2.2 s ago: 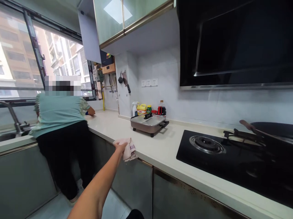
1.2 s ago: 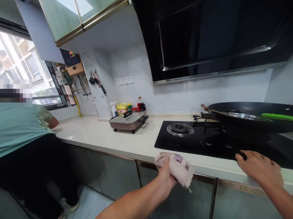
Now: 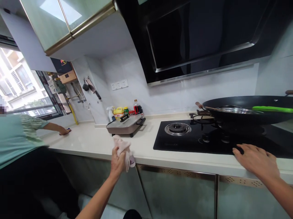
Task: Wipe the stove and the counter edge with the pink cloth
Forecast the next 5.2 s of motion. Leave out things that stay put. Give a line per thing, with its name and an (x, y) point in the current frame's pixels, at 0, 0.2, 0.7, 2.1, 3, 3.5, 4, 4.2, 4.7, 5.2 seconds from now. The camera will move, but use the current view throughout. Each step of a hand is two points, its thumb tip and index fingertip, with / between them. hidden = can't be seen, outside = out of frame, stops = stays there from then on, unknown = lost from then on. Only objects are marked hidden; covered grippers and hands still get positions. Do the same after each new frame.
pink cloth: (140, 156) (137, 153) (141, 155) (212, 165) (152, 156) (199, 159) (189, 156) (170, 156) (201, 159) outside
right hand: (235, 148)/(238, 145) (236, 148)/(238, 145) (236, 148)/(239, 145) (236, 148)/(239, 146) (235, 146)/(237, 144) (208, 153)/(205, 142) (183, 171)/(179, 150) (168, 166)/(163, 150) (211, 170)/(202, 156) outside

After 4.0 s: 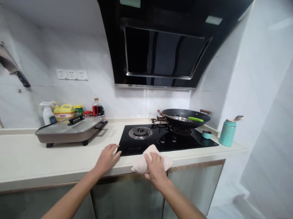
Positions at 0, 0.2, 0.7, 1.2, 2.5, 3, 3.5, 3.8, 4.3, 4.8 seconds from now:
pink cloth: (151, 160) (133, 164) (160, 161) (208, 153) (151, 165) (196, 157) (197, 146) (170, 154) (151, 147) (119, 162)
left hand: (120, 154)/(121, 149) (116, 153)/(114, 151) (114, 153)/(114, 156) (114, 154)/(113, 157) (113, 153)/(112, 159) (114, 154)/(114, 158) (113, 154)/(113, 158) (114, 154)/(115, 158) (113, 153)/(114, 156) (104, 149)/(108, 152)
right hand: (145, 177)/(143, 156) (130, 176)/(127, 159) (166, 169)/(161, 158) (212, 163)/(209, 148) (156, 168)/(150, 160) (203, 161)/(197, 150) (187, 142)/(188, 141) (164, 152)/(163, 149) (141, 144)/(143, 140) (108, 169)/(108, 166)

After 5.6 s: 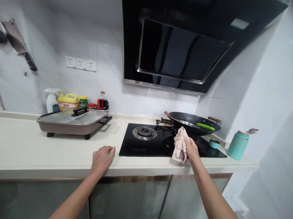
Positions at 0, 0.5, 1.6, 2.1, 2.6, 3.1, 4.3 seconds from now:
pink cloth: (155, 149) (170, 143) (158, 139) (154, 146) (149, 154) (192, 152) (122, 171)

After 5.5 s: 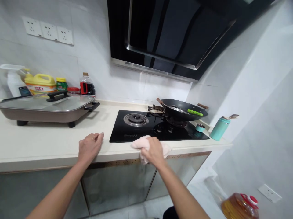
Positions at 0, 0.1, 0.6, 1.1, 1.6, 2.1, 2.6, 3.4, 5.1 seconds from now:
pink cloth: (148, 148) (135, 150) (124, 142) (140, 143) (153, 147) (145, 152) (78, 160) (131, 139) (115, 118)
left hand: (102, 134)/(103, 140) (102, 134)/(102, 140) (99, 134)/(100, 141) (108, 136)/(110, 137) (166, 150)/(159, 138) (151, 163)/(151, 148) (89, 160)/(87, 148) (134, 132)/(133, 131) (121, 115)/(116, 114)
right hand: (144, 148)/(146, 141) (132, 151)/(134, 142) (131, 133)/(127, 132) (168, 136)/(165, 136) (170, 136)/(169, 136) stops

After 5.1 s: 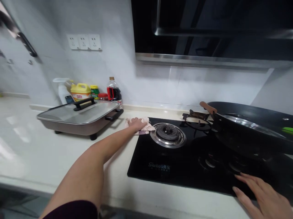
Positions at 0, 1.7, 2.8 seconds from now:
pink cloth: (141, 126) (128, 129) (181, 160)
left hand: (147, 123)/(142, 121) (132, 121)/(130, 124) (202, 169)/(195, 156)

